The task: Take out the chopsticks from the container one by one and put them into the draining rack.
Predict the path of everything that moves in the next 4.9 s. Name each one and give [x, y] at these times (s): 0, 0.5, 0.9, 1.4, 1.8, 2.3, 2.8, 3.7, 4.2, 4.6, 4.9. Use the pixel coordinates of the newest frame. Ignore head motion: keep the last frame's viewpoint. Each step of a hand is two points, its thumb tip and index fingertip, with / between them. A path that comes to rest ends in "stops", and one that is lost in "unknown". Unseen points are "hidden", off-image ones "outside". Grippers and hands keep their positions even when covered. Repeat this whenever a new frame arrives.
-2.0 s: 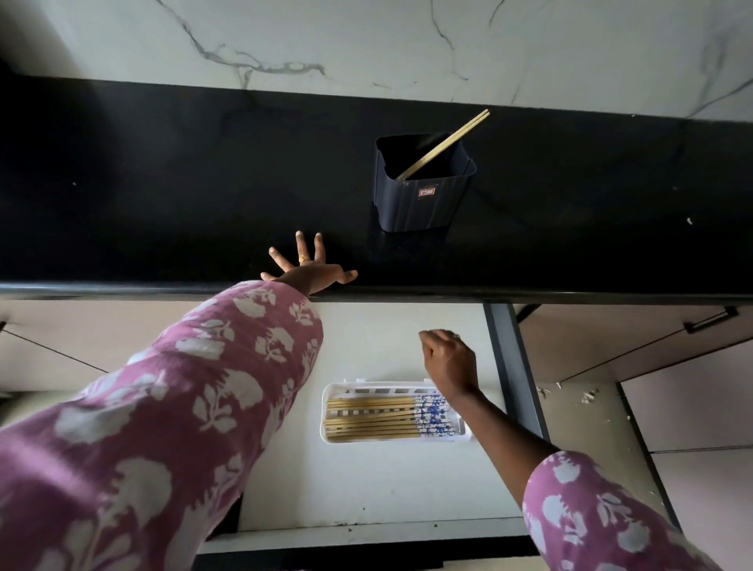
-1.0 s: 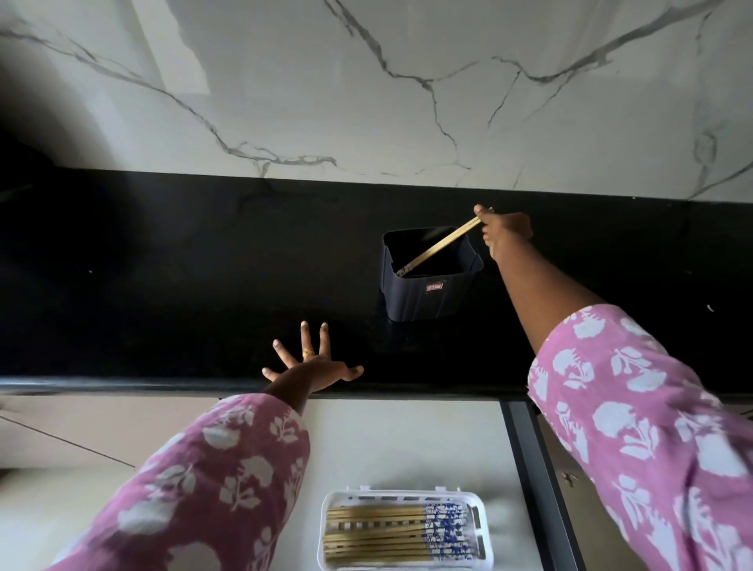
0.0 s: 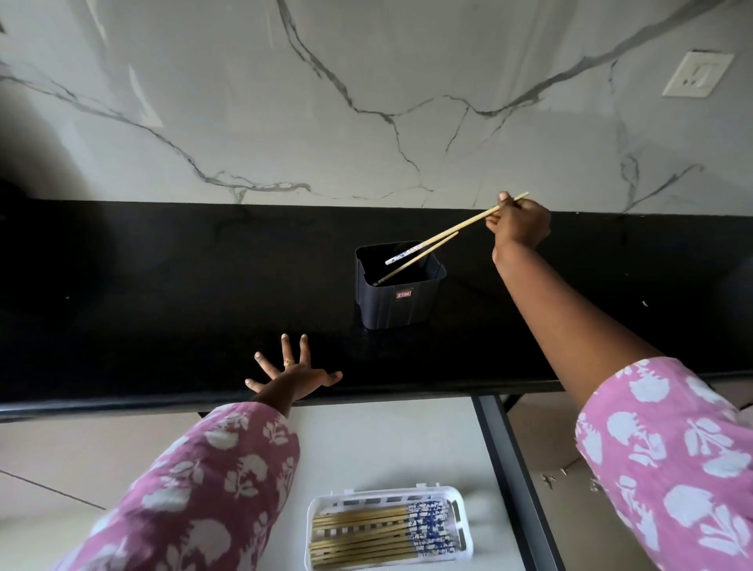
wooden chopstick with blue patterned end: [455, 228] [404, 329] [400, 420] [396, 516] hidden hidden hidden hidden hidden hidden hidden
wooden chopstick with blue patterned end: [416, 259] [416, 259] [416, 259] [416, 259] [416, 259] [416, 259] [416, 259] [445, 230] [452, 294] [396, 452] [405, 509]
right hand: [501, 196]/[496, 203] [412, 274]/[413, 279] [337, 484]/[336, 486] [326, 531]/[327, 518] [345, 529]/[347, 531] [415, 338]/[409, 354] [438, 242]/[455, 255] [471, 204]/[469, 212] [482, 243]/[476, 252] [372, 419]/[374, 427] [347, 520]/[345, 517]

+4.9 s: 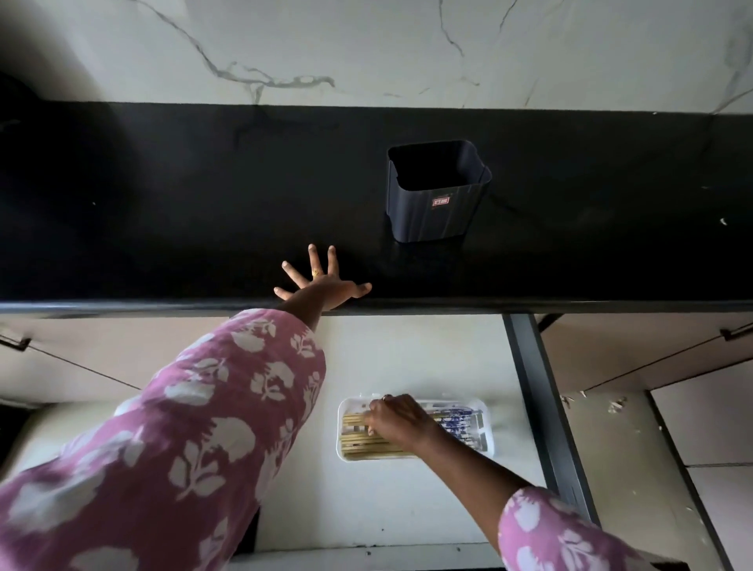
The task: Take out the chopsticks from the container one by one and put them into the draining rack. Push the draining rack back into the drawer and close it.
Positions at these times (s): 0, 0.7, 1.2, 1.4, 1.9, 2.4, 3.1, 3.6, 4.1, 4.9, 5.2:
white plastic draining rack: [419, 427] [419, 427] [409, 429] [410, 432] [411, 432] [410, 432] [429, 492] [429, 492] [429, 492] hidden hidden
kitchen drawer: [400, 469] [400, 469] [400, 469] [400, 469] [400, 469] [400, 469] [422, 525] [419, 500] [408, 399] [406, 332] [407, 327]
left hand: [373, 287]/[335, 251] [373, 284]/[335, 249] [347, 327]/[322, 289] [345, 414]/[328, 385] [330, 459]/[349, 448] [335, 444]/[338, 428] [315, 563]/[264, 528] [328, 542]/outside [332, 422]/[275, 444] [304, 287]/[267, 290] [392, 193]/[377, 195]
right hand: [375, 419]/[373, 416] [379, 419]/[377, 411] [463, 425]/[468, 412] [476, 428]/[486, 410] [494, 443]/[483, 438] [491, 446]/[490, 443] outside/[624, 558] [530, 531]/[592, 553] [505, 419]/[560, 428] [531, 285]/[570, 284] [503, 190]/[527, 181]

